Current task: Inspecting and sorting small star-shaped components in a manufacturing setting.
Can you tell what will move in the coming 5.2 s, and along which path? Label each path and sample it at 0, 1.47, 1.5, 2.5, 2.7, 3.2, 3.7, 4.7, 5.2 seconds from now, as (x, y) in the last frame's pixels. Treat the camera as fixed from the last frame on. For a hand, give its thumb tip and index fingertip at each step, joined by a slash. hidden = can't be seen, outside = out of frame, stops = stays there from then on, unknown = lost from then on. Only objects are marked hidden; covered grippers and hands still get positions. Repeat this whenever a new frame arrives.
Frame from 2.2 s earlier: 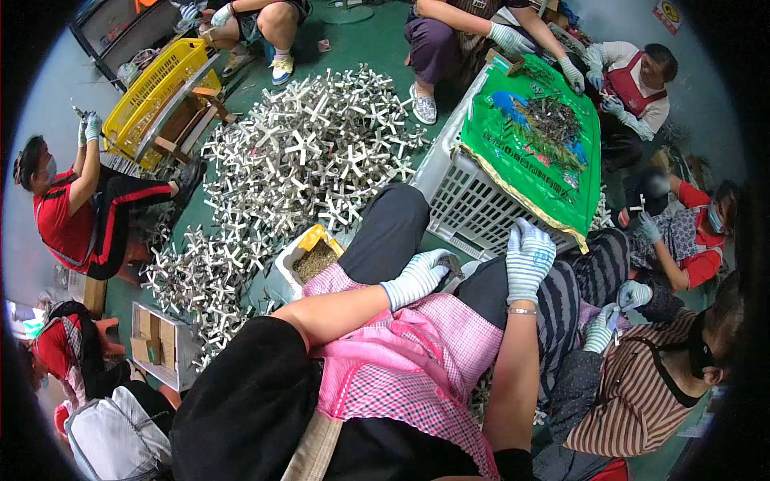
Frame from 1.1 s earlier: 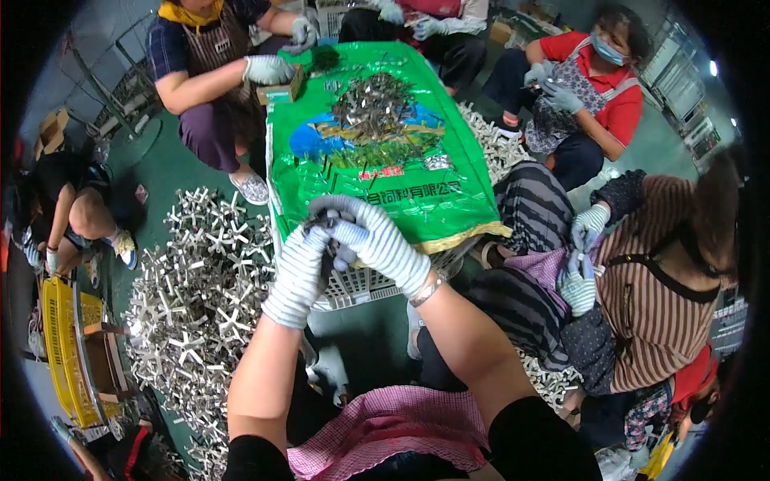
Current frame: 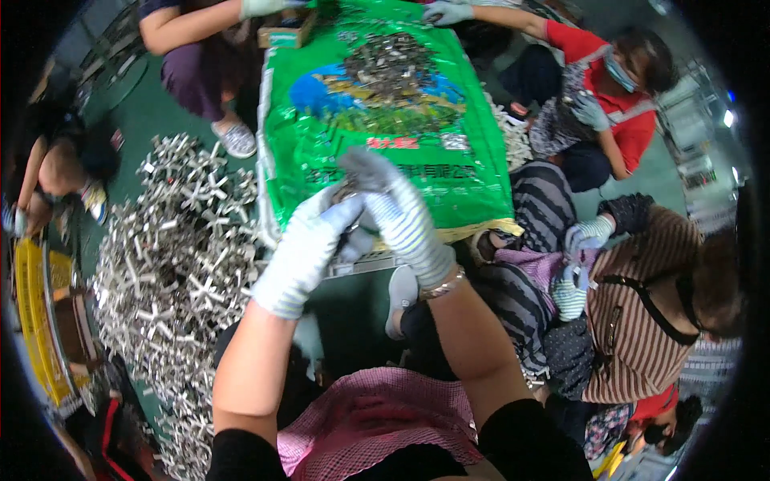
bundle of thin metal strips: (349, 192) (339, 210) (339, 209) (312, 181) (330, 185) (322, 198) (353, 223) (272, 190) (308, 201)
left hand: (360, 198)/(369, 201) (347, 211)/(356, 213) (348, 212)/(356, 214) (311, 181)/(328, 178) (336, 174)/(353, 171) (327, 190)/(330, 190) (347, 229)/(353, 216) (275, 195)/(284, 183) (309, 199)/(314, 189)
right hand: (364, 192)/(353, 157) (342, 197)/(327, 184) (340, 197)/(325, 184) (355, 171)/(353, 165) (379, 170)/(376, 155) (360, 178)/(360, 166) (350, 198)/(349, 186) (353, 194)/(356, 185) (350, 191)/(352, 184)

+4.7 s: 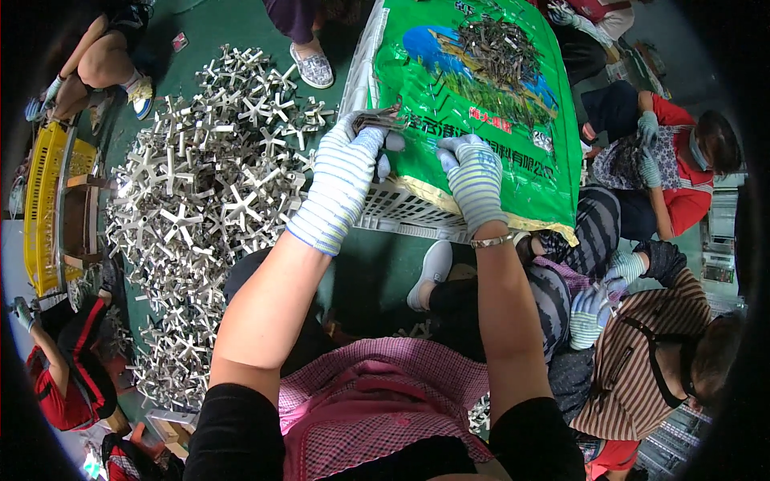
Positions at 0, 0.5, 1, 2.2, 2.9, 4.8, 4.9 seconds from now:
bundle of thin metal strips: (377, 119) (412, 142) (431, 156) (411, 153) (404, 149) (419, 165) (416, 160)
left hand: (381, 125)/(390, 116) (416, 140)/(420, 134) (427, 162)/(431, 142) (425, 159)/(421, 145) (400, 157)/(402, 138) (412, 161)/(409, 171) (411, 160)/(409, 175)
right hand: (441, 154)/(444, 147) (454, 149)/(455, 143) (457, 143)/(454, 139) (443, 135)/(439, 126) (449, 144)/(445, 136) (433, 177)/(426, 155) (427, 175)/(424, 154)

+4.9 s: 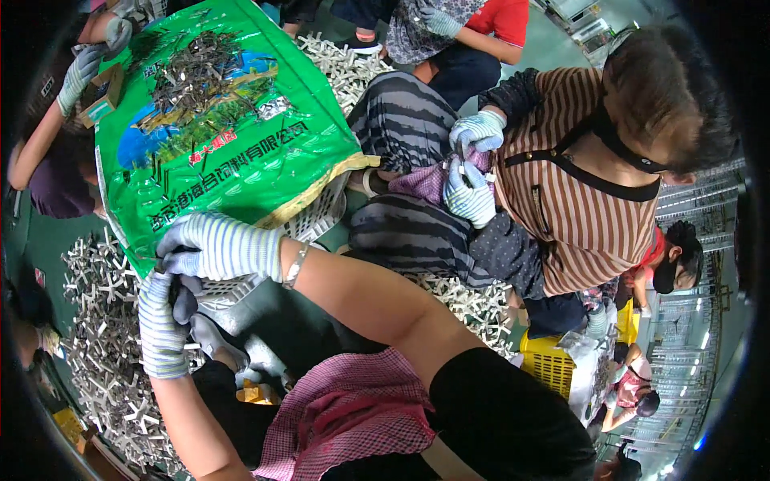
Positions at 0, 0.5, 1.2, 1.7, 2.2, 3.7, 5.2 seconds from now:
bundle of thin metal strips: (165, 265) (166, 272) (173, 243) (133, 249) (130, 244) (147, 240) (155, 239)
left hand: (162, 268)/(176, 274) (175, 275)/(179, 272) (171, 254)/(183, 248) (137, 256)/(143, 242) (137, 252)/(143, 240) (149, 242)/(155, 236) (149, 248)/(156, 237)
right hand: (174, 270)/(166, 254) (168, 274)/(167, 256) (180, 244)/(178, 226) (205, 193)/(205, 180) (195, 218)/(205, 205) (170, 236)/(171, 219) (164, 244)/(160, 221)

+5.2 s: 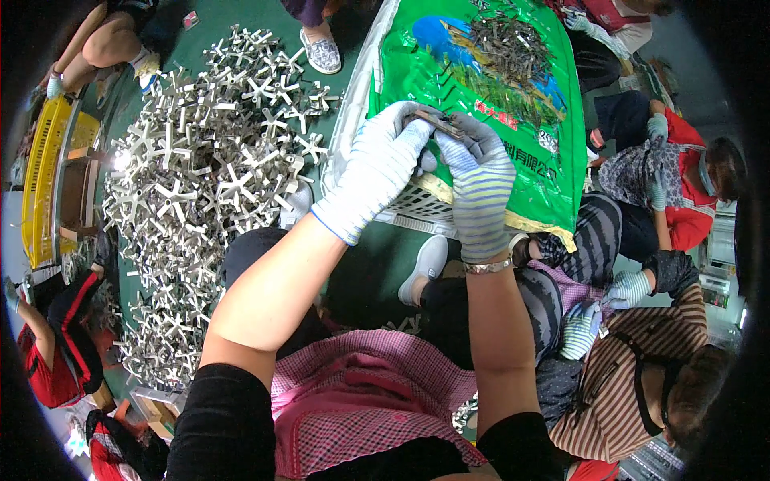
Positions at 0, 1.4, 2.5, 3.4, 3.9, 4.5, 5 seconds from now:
bundle of thin metal strips: (438, 124) (418, 116) (413, 118) (391, 98) (378, 91) (407, 114) (425, 131)
left hand: (432, 123)/(437, 123) (414, 118)/(415, 99) (418, 118)/(420, 117) (408, 108)/(406, 102) (394, 97)/(394, 96) (420, 123)/(417, 118) (435, 140)/(438, 129)
right hand: (443, 137)/(454, 119) (431, 128)/(448, 111) (471, 126)/(469, 117) (483, 135)/(484, 127) (437, 142)/(446, 136) (445, 139)/(448, 137) (455, 134)/(455, 131)

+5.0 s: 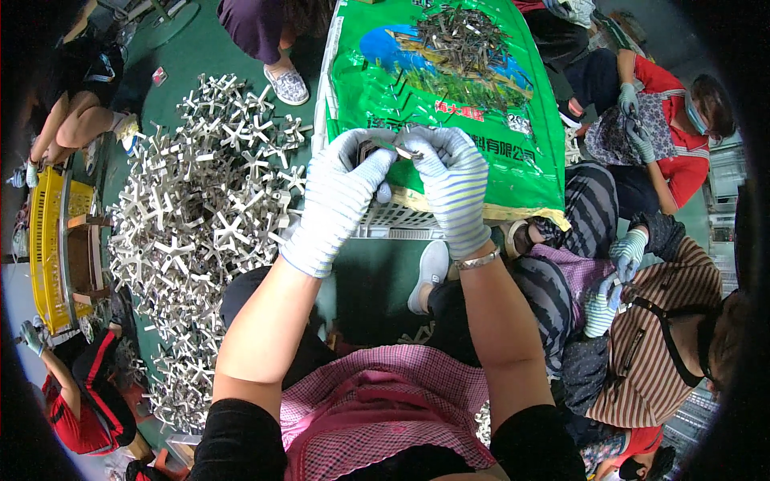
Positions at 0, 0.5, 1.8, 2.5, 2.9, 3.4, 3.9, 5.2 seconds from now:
bundle of thin metal strips: (380, 147) (387, 160) (330, 113) (382, 160) (372, 142) (326, 115) (314, 115) (383, 150)
left hand: (390, 153)/(393, 141) (388, 165)/(394, 152) (333, 117)/(345, 110) (389, 150)/(407, 155) (386, 146)/(394, 144) (334, 117)/(344, 115) (321, 119)/(331, 116) (378, 154)/(385, 139)
right hand: (410, 142)/(411, 139) (406, 137)/(419, 123) (519, 137)/(515, 129) (393, 155)/(389, 154) (408, 150)/(414, 129) (454, 129)/(457, 124) (403, 148)/(408, 140) (405, 144)/(405, 141)

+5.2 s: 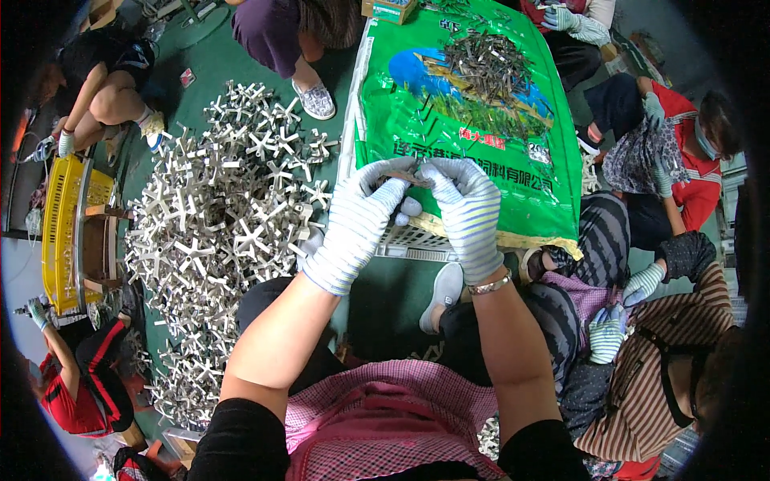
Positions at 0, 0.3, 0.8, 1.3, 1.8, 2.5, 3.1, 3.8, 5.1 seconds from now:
bundle of thin metal strips: (407, 177) (410, 188) (410, 197) (383, 163) (387, 164) (412, 179) (413, 188) (361, 146) (350, 139)
left hand: (403, 181)/(410, 166) (406, 192)/(413, 174) (412, 200)/(417, 185) (382, 162)/(390, 151) (383, 159)/(399, 152) (422, 189)/(432, 202) (423, 193)/(429, 199) (368, 149)/(379, 149) (352, 139)/(366, 135)
right hand: (428, 172)/(428, 168) (425, 173)/(428, 172) (424, 176)/(430, 168) (542, 127)/(542, 116) (519, 155)/(517, 141) (414, 199)/(418, 179) (441, 178)/(447, 167) (445, 151)/(458, 137) (456, 155)/(464, 149)

